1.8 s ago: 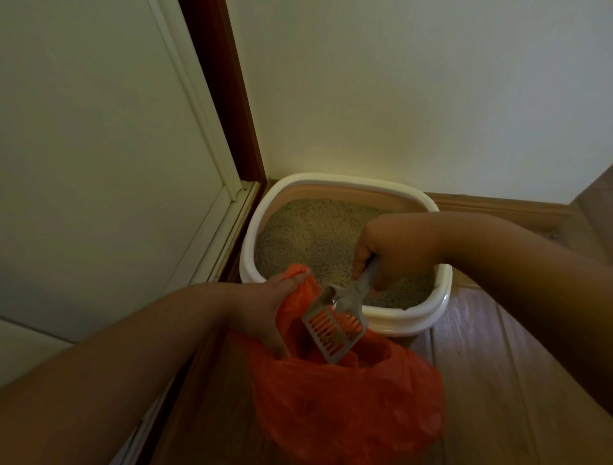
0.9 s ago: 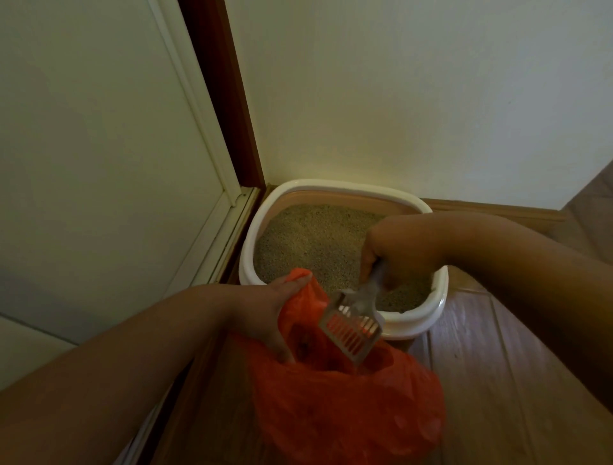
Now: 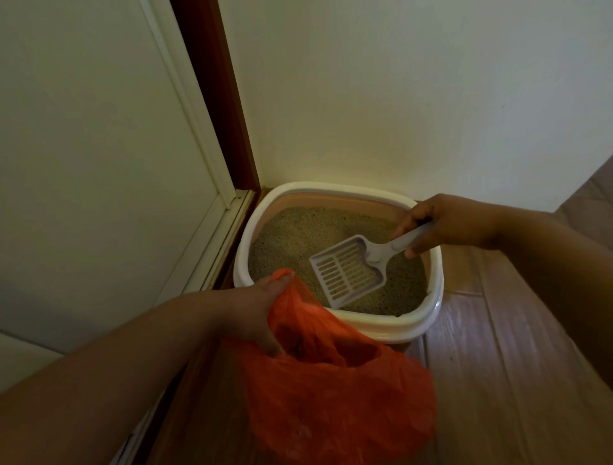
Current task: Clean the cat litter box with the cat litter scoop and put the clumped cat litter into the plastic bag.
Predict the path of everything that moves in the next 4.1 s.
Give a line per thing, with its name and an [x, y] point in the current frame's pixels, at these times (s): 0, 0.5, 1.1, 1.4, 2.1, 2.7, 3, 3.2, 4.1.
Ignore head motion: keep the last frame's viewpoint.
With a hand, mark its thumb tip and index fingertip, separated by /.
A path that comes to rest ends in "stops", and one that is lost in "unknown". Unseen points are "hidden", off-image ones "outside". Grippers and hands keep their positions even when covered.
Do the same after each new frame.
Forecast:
gray slotted litter scoop: [368, 260] [399, 229] [417, 257] [413, 267] [420, 267] [385, 266] [376, 266] [374, 249] [377, 243]
left hand: [281, 354]/[292, 264] [284, 354]/[296, 268] [287, 355]/[299, 271] [291, 356]/[304, 271] [297, 351]/[309, 271] [295, 352]/[307, 272] [295, 354]/[308, 273] [293, 353]/[304, 271] [289, 356]/[304, 271]
right hand: [409, 256]/[394, 240] [416, 227]/[419, 219] [433, 251]/[432, 242] [436, 263]/[429, 252] [437, 265]/[434, 243] [403, 268]/[403, 259] [392, 266]/[392, 259] [400, 257]/[398, 248] [410, 257]/[404, 243]

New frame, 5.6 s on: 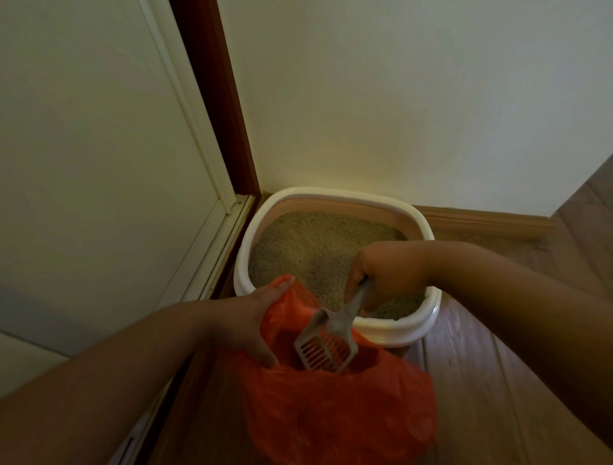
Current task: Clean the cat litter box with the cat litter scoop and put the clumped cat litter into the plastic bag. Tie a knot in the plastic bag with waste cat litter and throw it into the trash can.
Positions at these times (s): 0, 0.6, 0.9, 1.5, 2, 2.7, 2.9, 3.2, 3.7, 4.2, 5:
gray slotted litter scoop: [336, 328] [328, 310] [366, 221] [398, 216] [383, 292] stops
red plastic bag: [333, 391] [336, 389] [336, 382] [335, 381] [334, 381] [347, 392] [350, 396] [358, 385] [395, 328] [425, 289] [430, 305]
left hand: [273, 363]/[291, 270] [276, 360]/[292, 269] [277, 358]/[286, 266] [279, 359]/[291, 269] [276, 360]/[290, 270] [325, 305]/[336, 275] [324, 301]/[344, 289] [337, 276]/[356, 281] [381, 209]/[416, 170] [355, 164]/[373, 151] [465, 283]/[420, 214]
right hand: [360, 311]/[343, 303] [358, 290]/[340, 284] [404, 226]/[401, 215] [417, 233]/[420, 229] [409, 291]/[408, 283] [386, 299]/[382, 296] [391, 322]/[382, 312] [402, 292]/[392, 287] [423, 325]/[425, 286] [491, 314]/[516, 202] [500, 216]/[479, 197]

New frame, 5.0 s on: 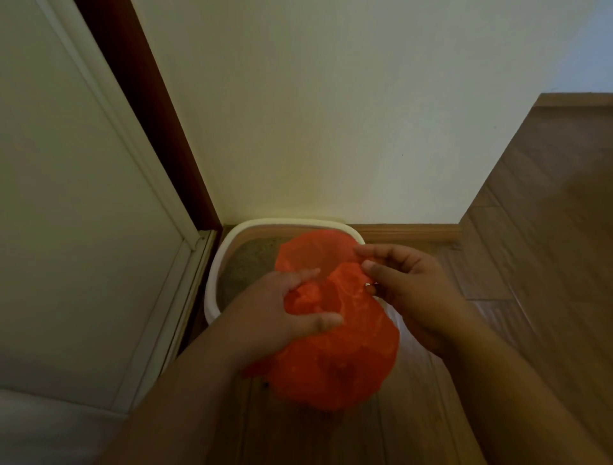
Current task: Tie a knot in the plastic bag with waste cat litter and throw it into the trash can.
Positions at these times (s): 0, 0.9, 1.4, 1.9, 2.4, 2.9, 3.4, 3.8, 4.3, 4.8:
red plastic bag: [330, 328] [322, 319] [327, 339] [318, 339] [319, 330] [330, 360] [330, 355] [323, 350] [336, 359] [320, 344]
left hand: [341, 315]/[325, 266] [303, 266]/[299, 261] [361, 312]/[357, 306] [331, 270]/[340, 262] [243, 249]/[244, 241] [297, 284]/[319, 243] [309, 271]/[311, 277] [309, 276]/[304, 259] [312, 259]/[330, 258] [251, 229]/[272, 219]
right hand: [370, 264]/[359, 252] [362, 252]/[353, 259] [347, 246]/[326, 248] [327, 312]/[314, 298] [404, 232]/[395, 248] [311, 298]/[320, 264] [353, 249]/[343, 251] [322, 297]/[320, 295] [386, 268]/[395, 266] [401, 257]/[389, 246]

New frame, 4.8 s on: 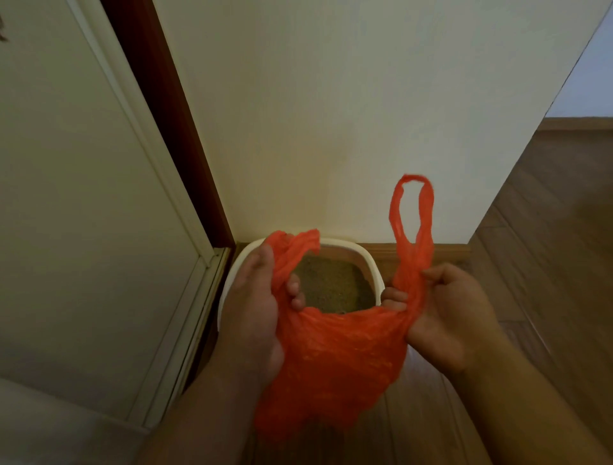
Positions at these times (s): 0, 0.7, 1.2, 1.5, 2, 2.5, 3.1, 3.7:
red plastic bag: [335, 355] [340, 359] [340, 348] [347, 354] [336, 343] [330, 354] [321, 354] [337, 349]
left hand: [272, 245]/[291, 236] [343, 287]/[335, 270] [352, 279]/[351, 260] [346, 275]/[348, 283] [347, 278]/[344, 283] [323, 274]/[320, 270] [332, 273]/[332, 278] [310, 266]/[329, 269]
right hand: [411, 274]/[399, 263] [342, 281]/[328, 293] [358, 265]/[342, 264] [351, 267]/[396, 259] [338, 292]/[332, 281] [343, 310]/[335, 292] [356, 274]/[343, 280] [365, 282]/[360, 258]

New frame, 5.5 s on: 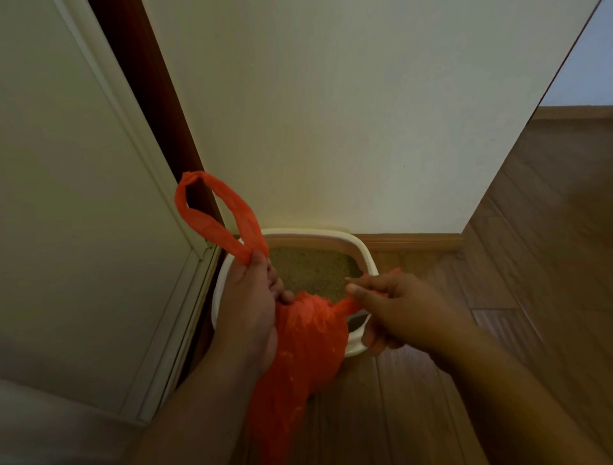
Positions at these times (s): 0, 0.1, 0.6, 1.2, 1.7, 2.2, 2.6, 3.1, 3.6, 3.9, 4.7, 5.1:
red plastic bag: [302, 350] [304, 352] [332, 360] [329, 365] [338, 356] [336, 357] [332, 356] [320, 353] [319, 355] [327, 359] [331, 359] [339, 344]
right hand: [349, 288]/[341, 285] [341, 295]/[331, 279] [376, 279]/[359, 260] [317, 279]/[311, 268] [349, 256]/[332, 265] [348, 261]/[342, 277] [345, 263]/[347, 256] [332, 280]/[328, 262] [342, 300]/[324, 274] [334, 294]/[325, 266] [365, 242]/[345, 263] [373, 252]/[363, 271]

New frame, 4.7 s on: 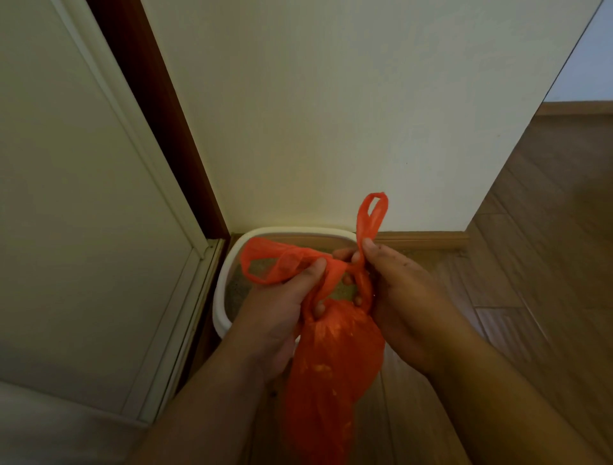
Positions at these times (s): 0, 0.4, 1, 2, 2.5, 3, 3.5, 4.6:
red plastic bag: [332, 360] [340, 344] [331, 348] [336, 349] [350, 326] [376, 352] [351, 374] [336, 368]
left hand: [324, 260]/[330, 265] [298, 261]/[312, 278] [299, 246]/[307, 246] [316, 260]/[310, 245] [332, 291]/[340, 294] [377, 317]/[341, 271] [360, 300]/[369, 295] [342, 299]/[343, 274]
right hand: [366, 240]/[346, 261] [375, 250]/[365, 270] [396, 246]/[380, 222] [328, 316]/[315, 284] [346, 281]/[329, 245] [355, 264]/[372, 273] [328, 283]/[316, 264] [345, 274]/[326, 270]

